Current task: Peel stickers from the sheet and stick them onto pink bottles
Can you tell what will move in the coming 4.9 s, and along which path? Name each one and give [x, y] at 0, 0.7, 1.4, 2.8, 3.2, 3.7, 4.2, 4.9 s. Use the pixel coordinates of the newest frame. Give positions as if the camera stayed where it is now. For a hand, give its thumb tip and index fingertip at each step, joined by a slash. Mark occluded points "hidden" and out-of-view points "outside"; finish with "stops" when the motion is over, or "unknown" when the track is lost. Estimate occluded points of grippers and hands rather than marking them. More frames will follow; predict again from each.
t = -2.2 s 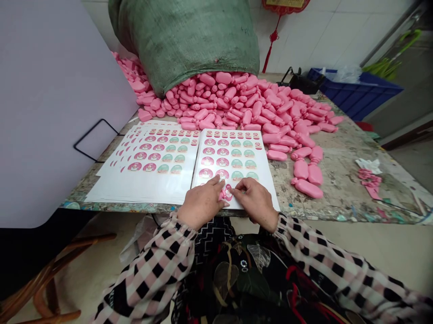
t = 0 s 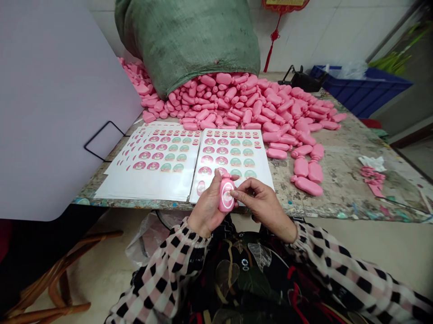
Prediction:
pink plastic bottle: [226, 193] [225, 200] [226, 204] hidden hidden hidden hidden hidden
pink plastic bottle: [309, 186] [309, 186] [309, 186] [239, 198] [190, 203] [208, 209] [211, 215] hidden
oval pink sticker: [227, 195] [227, 201] [226, 204] hidden hidden hidden hidden hidden
small metal pick: hidden [239, 193] [260, 181] hidden [235, 186] [221, 183] [221, 188] [220, 192]
left hand: [217, 171]/[237, 178] [236, 197]/[234, 189] [221, 190]/[236, 194] [215, 219]/[220, 203] [203, 203]/[200, 198] [211, 215]/[215, 196] [209, 218]/[218, 198] [209, 216]/[220, 198]
right hand: [235, 192]/[240, 195] [239, 197]/[240, 193] [256, 183]/[257, 186] [246, 200]/[240, 195] [233, 189]/[230, 189] [223, 182]/[225, 184] [223, 188]/[224, 189] [224, 193]/[222, 195]

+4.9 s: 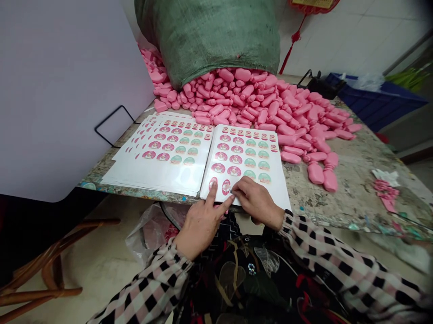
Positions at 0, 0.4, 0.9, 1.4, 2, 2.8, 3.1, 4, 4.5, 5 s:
pink plastic bottle: hidden hidden hidden hidden hidden [237, 203] [237, 204] [239, 203] [199, 218] [166, 254]
oval pink sticker: [226, 187] [226, 187] [226, 187] [226, 188] [232, 177] [236, 202] [234, 203] [236, 205] [193, 234] [162, 256]
small metal pick: [233, 191] [234, 187] [234, 180] hidden hidden hidden hidden hidden [329, 172] hidden
left hand: [219, 214]/[233, 196] [219, 214]/[232, 197] [220, 214]/[232, 197] [220, 214]/[233, 193] [219, 214]/[233, 198] [226, 181]/[243, 184] [226, 180]/[244, 184] [246, 196]/[242, 188] [199, 205]/[199, 203] [165, 236]/[169, 244]
right hand: [237, 192]/[234, 194] [238, 188]/[236, 190] [238, 181]/[236, 183] [232, 184]/[236, 188] [239, 175]/[243, 178] [249, 200]/[250, 203] [246, 201]/[248, 204] [248, 203]/[246, 204] [320, 174]/[324, 174] [325, 176]/[333, 173]

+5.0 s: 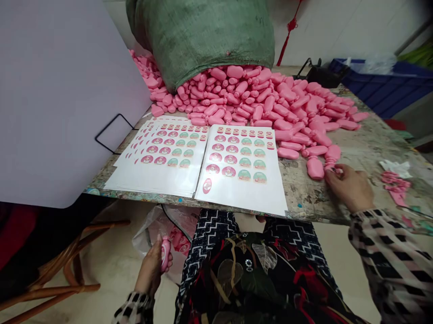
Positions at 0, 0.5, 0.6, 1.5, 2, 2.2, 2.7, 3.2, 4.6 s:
pink plastic bottle: [333, 171] [303, 170] [298, 170] [206, 212] [211, 214] [212, 213] [213, 213] [213, 213] hidden
left hand: [165, 236]/[170, 244] [173, 235]/[174, 236] [173, 234]/[174, 233] [207, 215]/[213, 200] [210, 216]/[215, 196] stops

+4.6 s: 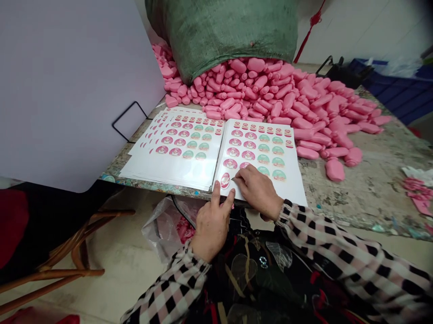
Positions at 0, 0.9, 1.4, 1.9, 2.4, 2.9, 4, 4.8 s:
pink plastic bottle: hidden hidden [214, 213] [235, 201] [239, 200] [242, 201] [177, 228] hidden
oval pink sticker: [225, 181] [225, 180] [234, 174] [240, 200] [242, 202] [244, 202] hidden hidden
small metal pick: [233, 178] [229, 175] hidden hidden hidden hidden hidden [270, 186]
left hand: [226, 209]/[233, 191] [225, 209]/[233, 191] [222, 213]/[215, 191] [226, 179]/[242, 178] [232, 178]/[247, 177] [253, 195]/[249, 179] [188, 225]/[178, 224] [242, 203]/[249, 189]
right hand: [237, 178]/[238, 180] [228, 174]/[235, 175] [240, 170]/[244, 173] [250, 194]/[256, 198] [252, 197]/[254, 199] [252, 197]/[254, 199] [308, 177]/[300, 177] [275, 187]/[273, 190]

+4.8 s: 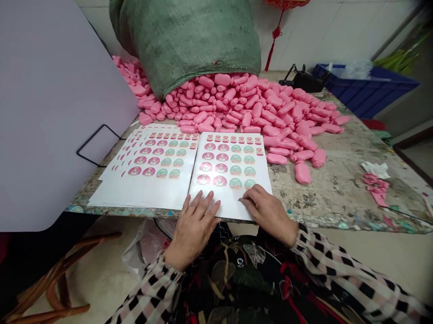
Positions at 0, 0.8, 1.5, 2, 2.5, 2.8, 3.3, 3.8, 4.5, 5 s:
pink plastic bottle: [302, 173] [302, 173] [302, 173] [302, 173] [298, 172] [261, 183] [223, 195] [225, 187] [255, 164] [255, 164]
white sticker sheet: [230, 172] [231, 170] [177, 174] [150, 167] [159, 154] stops
small metal pick: [241, 199] [237, 198] [235, 196] [276, 184] [275, 182] [274, 180] [273, 178] [282, 164] hidden hidden
left hand: [215, 220]/[220, 205] [208, 217]/[209, 229] [168, 212]/[165, 211] [139, 198]/[136, 198] [152, 213]/[145, 221] [218, 210]/[223, 199] [243, 195]/[239, 192] [242, 184]/[239, 180] [261, 169]/[257, 162] [262, 169]/[259, 159]
right hand: [245, 200]/[245, 202] [241, 198]/[241, 200] [243, 194]/[240, 199] [278, 185]/[278, 186] [298, 170]/[303, 167] [265, 185]/[265, 172] [275, 184]/[269, 179] [280, 164]/[276, 164] [268, 156]/[266, 157] [268, 159]/[266, 160]

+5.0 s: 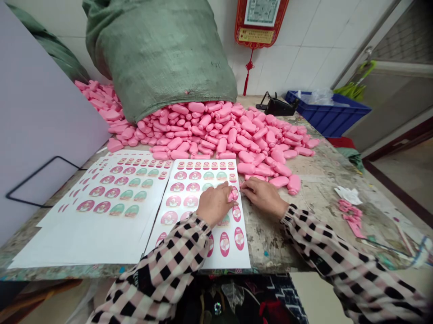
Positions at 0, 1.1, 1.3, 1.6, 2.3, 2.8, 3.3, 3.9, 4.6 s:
pink plastic bottle: [230, 196] [230, 197] [230, 197] [231, 197] [229, 197] [228, 196] [220, 195] [217, 219] [217, 221]
oval pink sticker: [235, 193] [235, 193] [235, 193] [235, 193] [235, 192] [235, 192] [244, 191] [221, 217] [219, 218]
left hand: [237, 203]/[235, 190] [236, 204]/[233, 189] [237, 204]/[232, 190] [237, 204]/[232, 191] [237, 203]/[232, 188] [237, 204]/[233, 185] [230, 195]/[228, 189] [208, 190]/[232, 199] [204, 191]/[232, 198]
right hand: [243, 190]/[242, 190] [242, 190]/[242, 191] [243, 192]/[244, 195] [243, 196]/[243, 198] [241, 190]/[242, 191] [241, 191]/[243, 192] [251, 191]/[254, 194] [229, 217]/[234, 219] [226, 219]/[230, 221]

